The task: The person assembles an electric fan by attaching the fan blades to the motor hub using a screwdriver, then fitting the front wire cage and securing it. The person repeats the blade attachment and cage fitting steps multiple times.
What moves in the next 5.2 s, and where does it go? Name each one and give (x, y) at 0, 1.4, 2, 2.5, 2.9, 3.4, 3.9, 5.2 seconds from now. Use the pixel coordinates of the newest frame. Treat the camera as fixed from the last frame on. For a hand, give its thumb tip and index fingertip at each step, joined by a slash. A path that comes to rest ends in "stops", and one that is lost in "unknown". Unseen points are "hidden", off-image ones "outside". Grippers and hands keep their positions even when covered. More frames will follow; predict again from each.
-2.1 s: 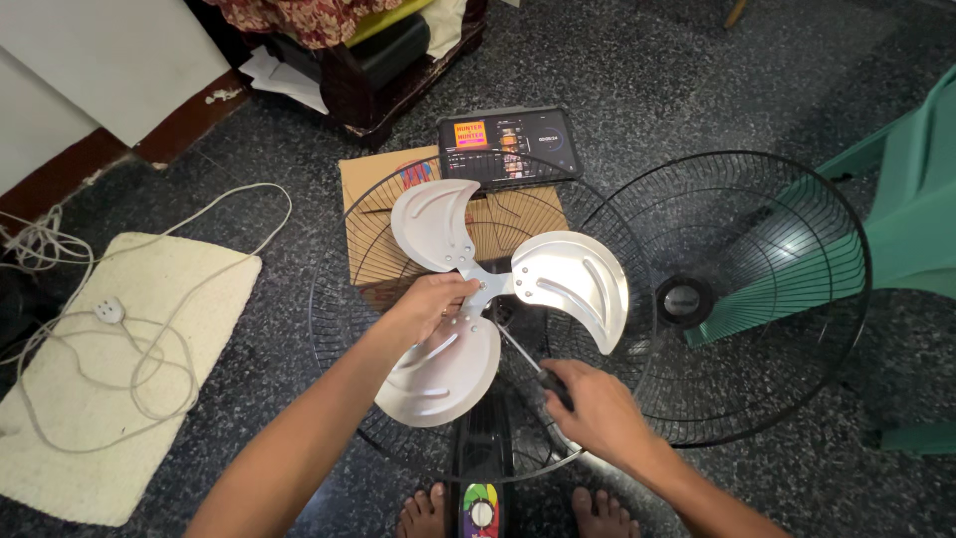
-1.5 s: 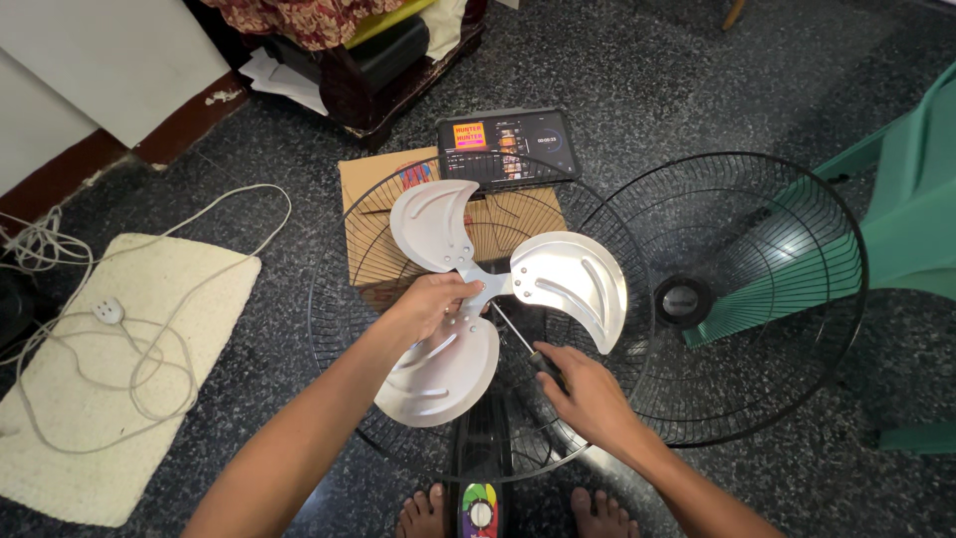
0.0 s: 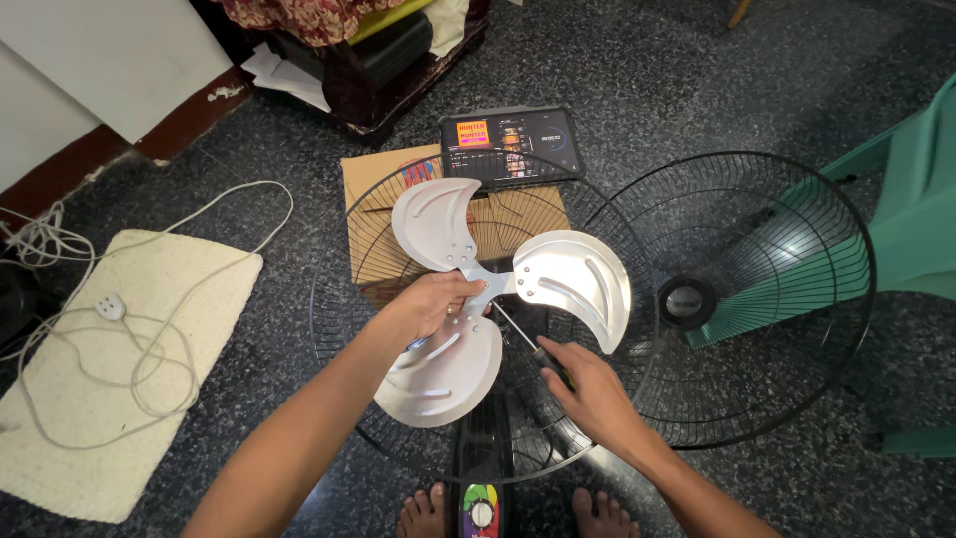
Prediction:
right hand: (544, 372)/(542, 339) (548, 372)/(544, 339) (550, 369)/(546, 339) (538, 361)/(543, 351) (532, 356)/(544, 361) (537, 353)/(541, 369) (546, 348)/(537, 367) (542, 351)/(537, 362)

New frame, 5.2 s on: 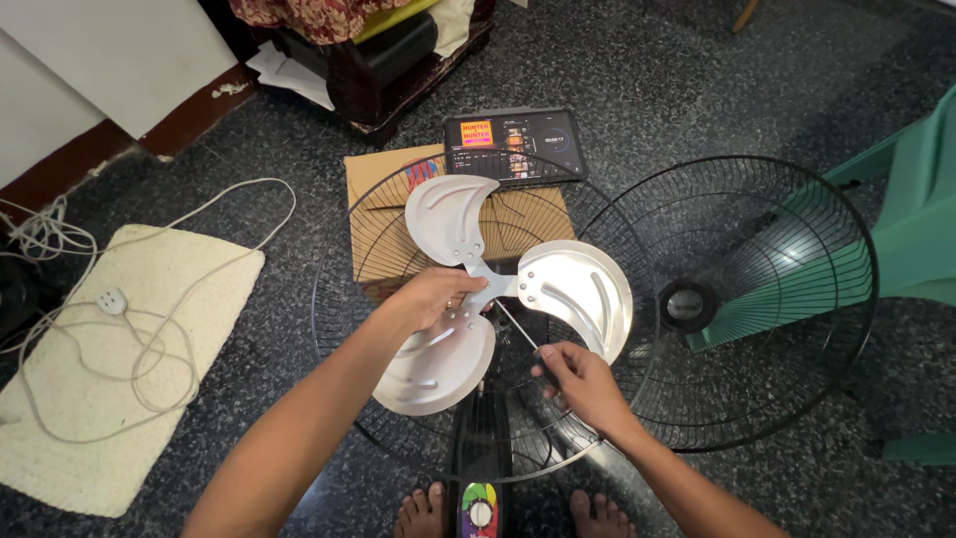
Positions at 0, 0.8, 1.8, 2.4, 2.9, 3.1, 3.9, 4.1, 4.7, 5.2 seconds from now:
black and yellow screwdriver: (538, 353) (538, 351) (508, 384) (534, 377) stops
black wire front cage with logo cap: (687, 305) (687, 305) (687, 305) (687, 305) (687, 305) (687, 305) (687, 305) (687, 305) (703, 305) (718, 313)
left hand: (482, 281)/(486, 289) (478, 278)/(485, 288) (480, 272)/(470, 279) (506, 302)/(507, 279) (487, 302)/(474, 296) (488, 285)/(476, 271) (519, 316)/(516, 300) (513, 310)/(517, 292) (715, 398)/(717, 359) (825, 403)/(818, 384)
right hand: (545, 351)/(539, 361) (546, 349)/(532, 347) (508, 410)/(503, 371) (566, 337)/(567, 311) (560, 346)/(562, 309) (551, 356)/(552, 325) (582, 357)/(585, 320) (597, 362)/(601, 334) (742, 324)/(756, 300) (821, 332)/(831, 313)

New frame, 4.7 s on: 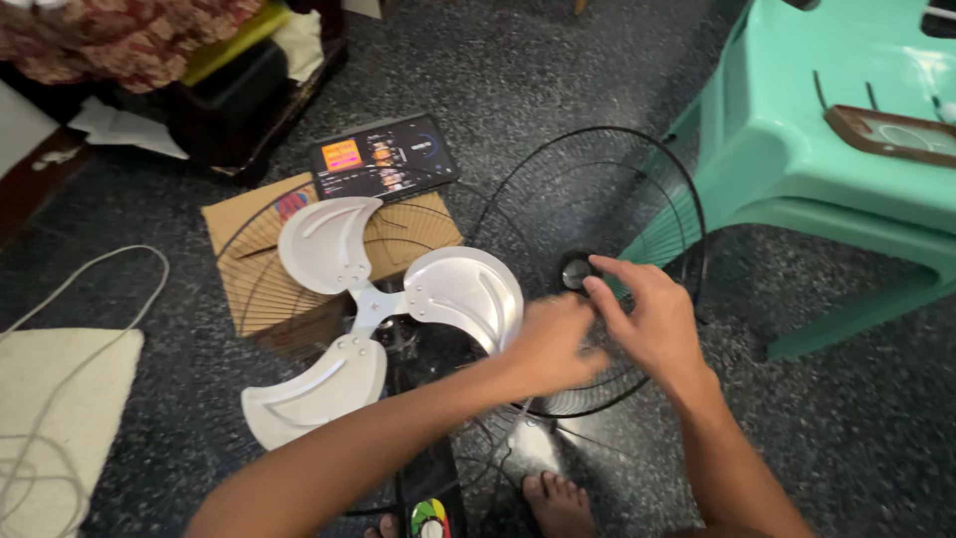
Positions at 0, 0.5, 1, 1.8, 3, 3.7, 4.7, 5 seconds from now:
black wire front cage with logo cap: (580, 272) (597, 276) (573, 241) (414, 242) (374, 271) (372, 278) (375, 282) (379, 287)
left hand: (594, 356)/(590, 320) (684, 332)/(679, 318) (568, 192)/(567, 195) (154, 315)/(184, 320) (184, 365)/(184, 415) (194, 387)/(194, 430) (199, 385)/(191, 395) (201, 384)/(197, 408)
right hand: (591, 285)/(599, 260) (646, 276)/(651, 257) (647, 243)/(654, 209) (562, 237)/(564, 222) (482, 196)/(490, 184) (469, 194)/(477, 181) (469, 192)/(483, 183) (469, 199)/(496, 190)

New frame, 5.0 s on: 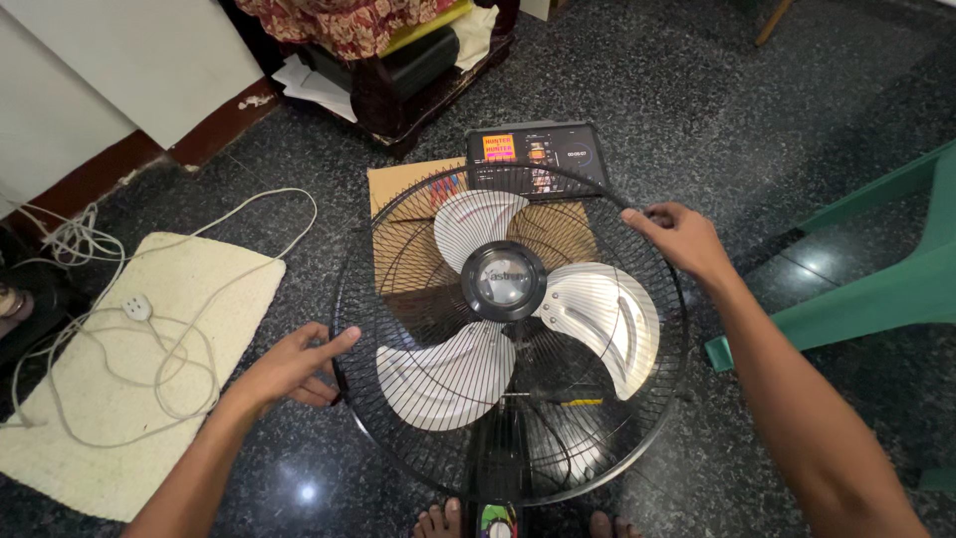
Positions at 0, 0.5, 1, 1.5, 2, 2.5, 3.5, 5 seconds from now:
black wire front cage with logo cap: (503, 281) (509, 281) (507, 280) (507, 282) (506, 282) (491, 287) (508, 280) (507, 301)
left hand: (351, 332)/(333, 350) (362, 300)/(319, 289) (387, 289)/(342, 269) (405, 275)/(360, 288) (406, 274)/(346, 281) (498, 251)/(449, 194) (689, 421)/(698, 347) (564, 457)/(550, 423)
right hand: (628, 220)/(654, 216) (641, 222)/(647, 209) (642, 233)/(650, 218) (634, 232)/(634, 213) (634, 231)/(630, 211) (669, 218)/(632, 222) (702, 390)/(675, 367) (654, 396)/(681, 378)

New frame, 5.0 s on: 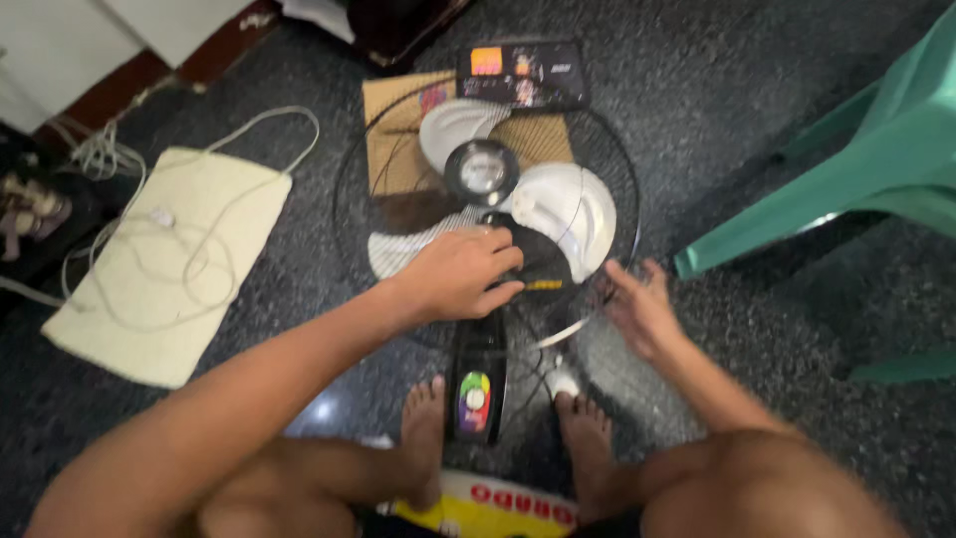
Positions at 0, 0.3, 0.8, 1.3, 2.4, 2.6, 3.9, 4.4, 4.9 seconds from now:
black wire front cage with logo cap: (481, 173) (470, 175) (482, 169) (482, 171) (461, 165) (454, 158) (462, 149) (473, 153) (473, 148)
left hand: (517, 293)/(509, 270) (489, 414)/(478, 419) (479, 359)/(486, 342) (507, 365)/(482, 344) (420, 347)/(438, 344) (343, 304)/(357, 290) (320, 248)/(316, 232) (314, 116)/(322, 110) (329, 113)/(344, 122)
right hand: (612, 269)/(644, 264) (587, 327)/(562, 255) (552, 354)/(501, 275) (556, 355)/(501, 280) (487, 302)/(485, 272) (430, 279)/(425, 261) (352, 238)/(340, 172) (401, 150)/(404, 92) (401, 145)/(407, 88)

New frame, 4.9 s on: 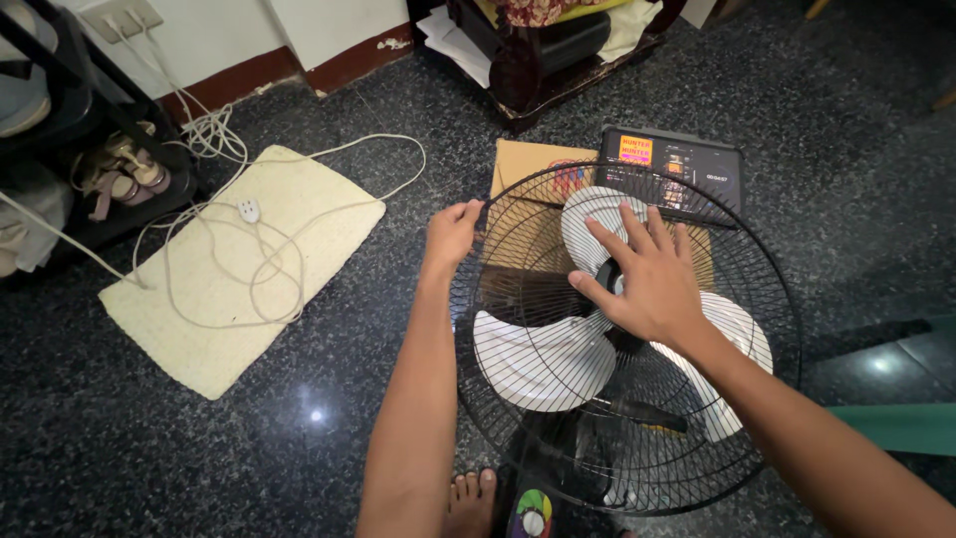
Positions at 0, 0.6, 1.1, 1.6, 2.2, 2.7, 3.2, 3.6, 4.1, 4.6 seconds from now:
black wire front cage with logo cap: (633, 288) (640, 296) (625, 304) (615, 304) (597, 291) (596, 292) (627, 312) (637, 314) (639, 319) (647, 322)
left hand: (477, 201)/(486, 209) (530, 205)/(509, 185) (635, 247)/(613, 201) (650, 247)/(631, 200) (787, 267)/(777, 257) (790, 263)/(774, 252) (801, 374)/(818, 332) outside/(823, 472) (740, 536)/(820, 481) outside/(819, 480)
right hand: (574, 280)/(593, 220) (619, 264)/(623, 228) (645, 206)/(656, 179) (791, 301)/(771, 286) (785, 280)/(763, 269) (795, 283)/(780, 279) (802, 434)/(787, 408) (763, 488)/(772, 457) (766, 483)/(775, 462) (778, 495)/(790, 500)

